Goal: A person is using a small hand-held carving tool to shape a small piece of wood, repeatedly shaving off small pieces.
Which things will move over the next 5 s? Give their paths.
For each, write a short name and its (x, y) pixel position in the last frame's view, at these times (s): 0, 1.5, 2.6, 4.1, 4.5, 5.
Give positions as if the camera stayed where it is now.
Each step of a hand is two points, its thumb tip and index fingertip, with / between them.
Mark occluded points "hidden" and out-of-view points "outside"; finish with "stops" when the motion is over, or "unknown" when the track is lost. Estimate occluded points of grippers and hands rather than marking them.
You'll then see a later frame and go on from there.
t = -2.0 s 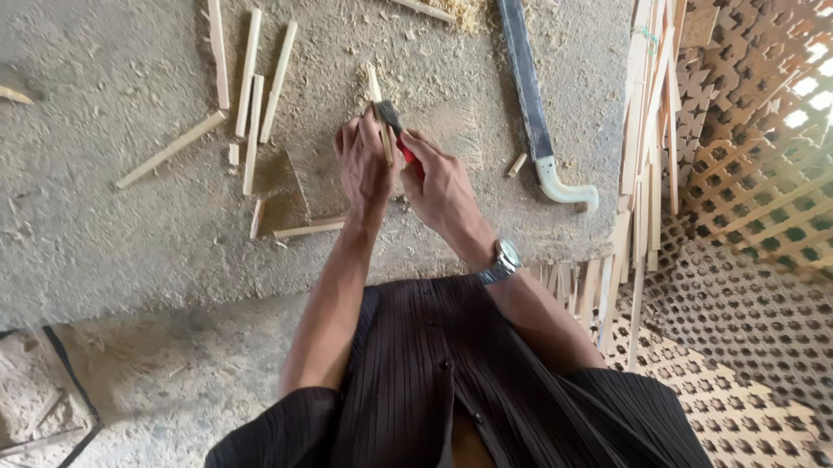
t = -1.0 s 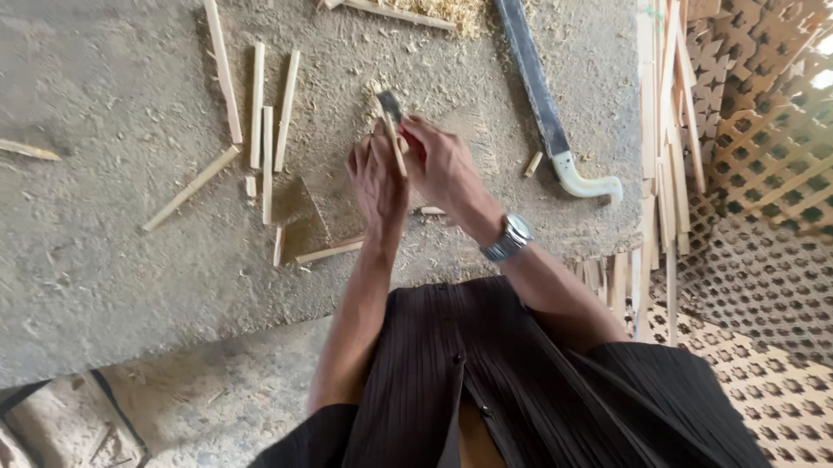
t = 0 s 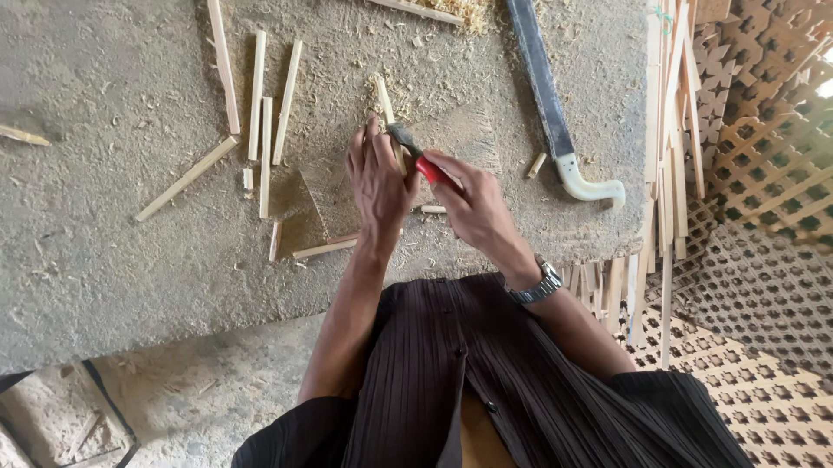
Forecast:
red-handled chisel: (418, 157) (418, 152) (415, 142) (415, 140) (410, 134) (411, 130)
right hand: (439, 186)/(428, 158) (437, 185)/(423, 159) (430, 172)/(416, 147) (430, 174)/(417, 150) (423, 169)/(411, 145) (426, 161)/(414, 137)

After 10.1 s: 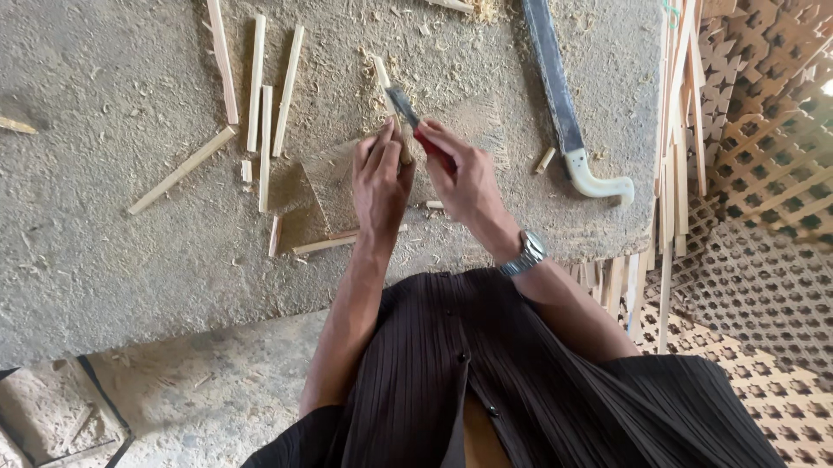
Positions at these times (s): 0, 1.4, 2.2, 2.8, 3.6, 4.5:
right hand: (430, 158)/(419, 134) (432, 167)/(422, 143) (430, 159)/(418, 133) (425, 162)/(415, 132) (418, 147)/(408, 122) (421, 151)/(411, 132)

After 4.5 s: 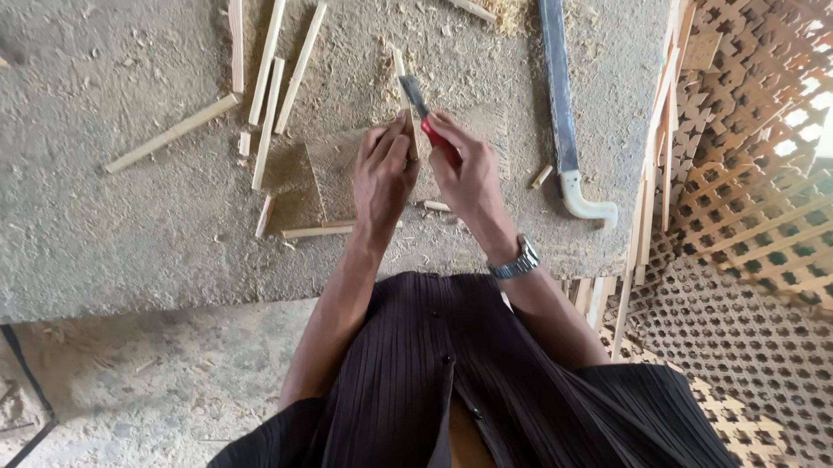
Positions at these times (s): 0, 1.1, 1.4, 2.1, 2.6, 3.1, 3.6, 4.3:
red-handled chisel: (424, 116) (424, 112) (425, 116) (432, 120) (423, 98) (429, 114) (423, 103) (439, 122)
left hand: (409, 143)/(410, 143) (407, 148)/(410, 144) (406, 146)/(409, 146) (415, 144)/(416, 131) (418, 141)/(418, 128) (411, 150)/(417, 130) (418, 148)/(419, 129) (424, 152)/(423, 130)
right hand: (434, 150)/(426, 130) (435, 146)/(428, 124) (435, 150)/(426, 126) (440, 154)/(428, 124) (429, 133)/(419, 104) (437, 150)/(426, 123) (431, 137)/(421, 108) (451, 158)/(443, 129)

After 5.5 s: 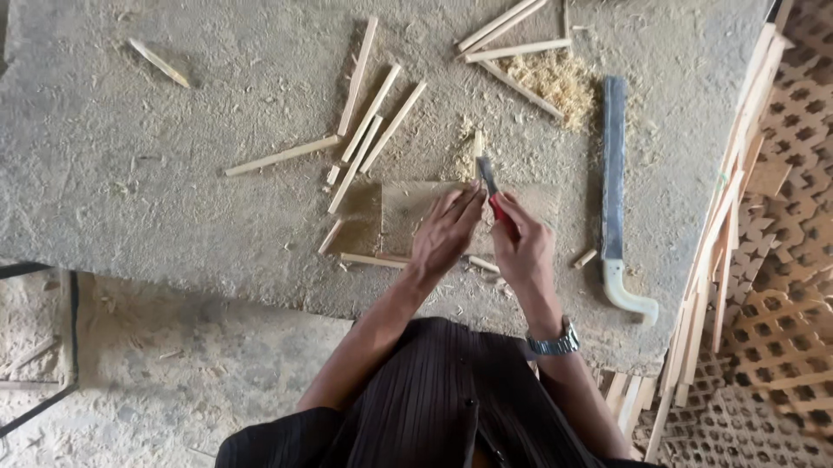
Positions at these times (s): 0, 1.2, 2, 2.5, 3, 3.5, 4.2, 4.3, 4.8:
red-handled chisel: (493, 195) (475, 196) (475, 188) (479, 195) (485, 194) (477, 191) stops
small pale wooden stick: (480, 175) (456, 182) (460, 179) stops
left hand: (485, 210)/(488, 195) (458, 210)/(455, 201) (457, 206)/(462, 193) (457, 207)/(459, 195) (458, 208)/(465, 195) (454, 209)/(463, 196) (460, 208)/(464, 198) (459, 207)/(463, 198) (459, 207)/(461, 209)
right hand: (500, 227)/(492, 199) (483, 228)/(472, 202) (482, 221)/(470, 197) (486, 225)/(475, 201) (492, 225)/(481, 201) (481, 223)/(471, 198) stops

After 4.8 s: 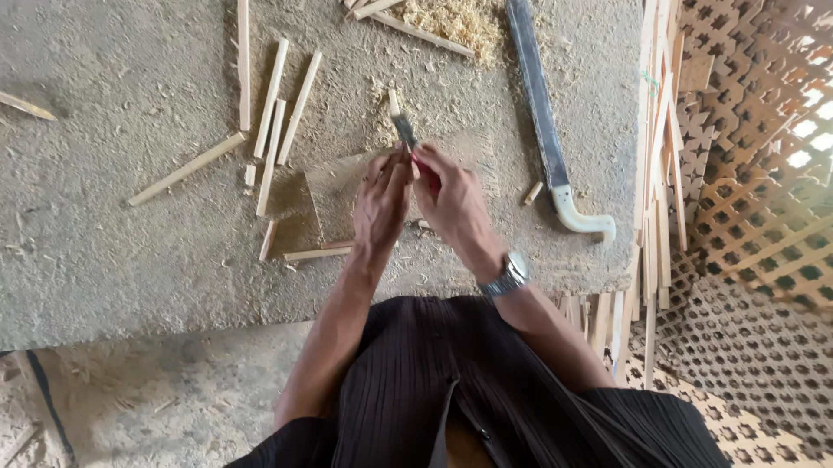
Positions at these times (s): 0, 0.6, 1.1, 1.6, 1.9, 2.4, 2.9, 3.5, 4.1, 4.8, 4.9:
left hand: (405, 170)/(407, 173) (408, 171)/(408, 167) (412, 177)/(413, 158) (404, 179)/(413, 154) (415, 174)/(412, 157) (414, 173)/(411, 159) (413, 171)/(412, 156) (405, 176)/(406, 157) (403, 174)/(407, 158) (404, 174)/(412, 161) (406, 168)/(414, 156)
right hand: (425, 182)/(415, 158) (428, 175)/(415, 153) (426, 180)/(417, 153) (436, 182)/(426, 157) (433, 183)/(425, 157) (428, 172)/(420, 151) (428, 165)/(420, 146) (427, 170)/(420, 151) (429, 174)/(420, 155) (429, 176)/(419, 155) (429, 168)/(419, 147)

